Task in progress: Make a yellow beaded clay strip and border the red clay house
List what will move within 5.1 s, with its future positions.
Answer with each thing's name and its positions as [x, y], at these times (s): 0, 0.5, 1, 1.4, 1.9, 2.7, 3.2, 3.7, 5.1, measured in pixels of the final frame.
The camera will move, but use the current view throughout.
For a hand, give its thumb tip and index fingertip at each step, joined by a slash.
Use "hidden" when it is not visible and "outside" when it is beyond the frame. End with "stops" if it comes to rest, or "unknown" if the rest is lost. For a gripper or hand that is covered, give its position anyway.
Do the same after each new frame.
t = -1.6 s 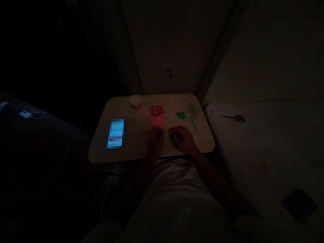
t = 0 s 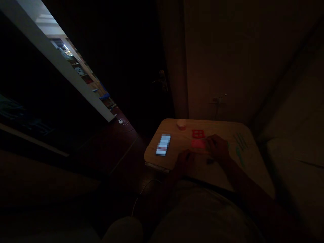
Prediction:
yellow beaded clay strip: [199, 151] [198, 148] [198, 139] [197, 124] [197, 126] [201, 125] stops
left hand: [194, 153]/[194, 159] [186, 152]/[189, 148] [187, 141]/[187, 141] [189, 127]/[189, 128] [183, 131]/[184, 129] [198, 141]/[197, 140] [198, 143]/[198, 141] [185, 136]/[184, 138] [200, 152]/[200, 153]
right hand: [209, 138]/[207, 140] [209, 144]/[206, 143] [210, 143]/[207, 141] [204, 126]/[203, 125] [207, 129]/[204, 127] [199, 144]/[196, 139] [198, 144]/[196, 141] [215, 134]/[211, 134] [215, 135]/[210, 132]

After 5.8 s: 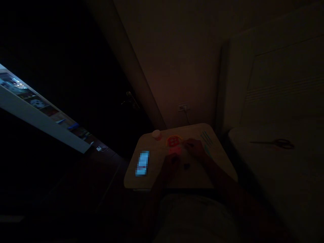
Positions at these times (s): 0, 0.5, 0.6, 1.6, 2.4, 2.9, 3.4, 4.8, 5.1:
dark purple clay lump: [186, 166] [186, 166] [186, 166] [186, 166] [186, 166] [185, 162] [183, 158] stops
left hand: [179, 161]/[180, 162] [179, 160]/[180, 162] [179, 160]/[180, 162] [183, 161]/[180, 157] [182, 166]/[183, 163] [180, 161]/[179, 160] [179, 157]/[179, 157] [173, 152]/[174, 157] [174, 153]/[175, 157]
right hand: [185, 144]/[182, 144] [182, 148]/[185, 151] [182, 147]/[185, 152] [179, 154]/[183, 158] [181, 154]/[182, 155] [186, 165]/[184, 161] [184, 159]/[182, 155] stops

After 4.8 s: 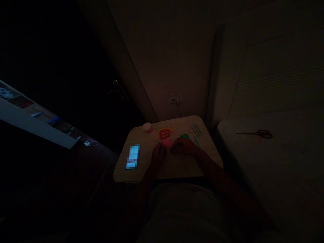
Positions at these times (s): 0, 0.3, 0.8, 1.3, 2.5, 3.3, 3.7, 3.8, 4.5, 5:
right hand: [173, 151]/[174, 147] [173, 151]/[174, 148] [174, 154]/[174, 148] [169, 150]/[168, 140] [179, 136]/[176, 136] [177, 139]/[174, 137] [176, 140]/[176, 143] [177, 139]/[176, 142] [176, 141]/[177, 145] [177, 141]/[174, 140]

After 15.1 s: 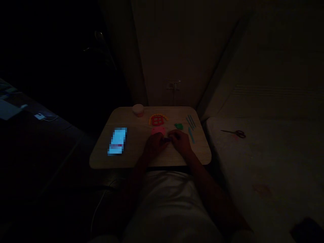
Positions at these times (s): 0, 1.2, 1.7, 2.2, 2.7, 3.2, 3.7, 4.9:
left hand: [167, 143]/[164, 141] [162, 139]/[163, 139] [163, 137]/[165, 138] [167, 142]/[168, 144] [159, 135]/[160, 141] [157, 135]/[160, 135] stops
right hand: [171, 136]/[169, 134] [171, 136]/[168, 137] [168, 139]/[168, 133] [165, 142]/[164, 142] [175, 134]/[172, 135] [182, 131]/[179, 127] [179, 132]/[177, 137] [176, 133]/[175, 136]

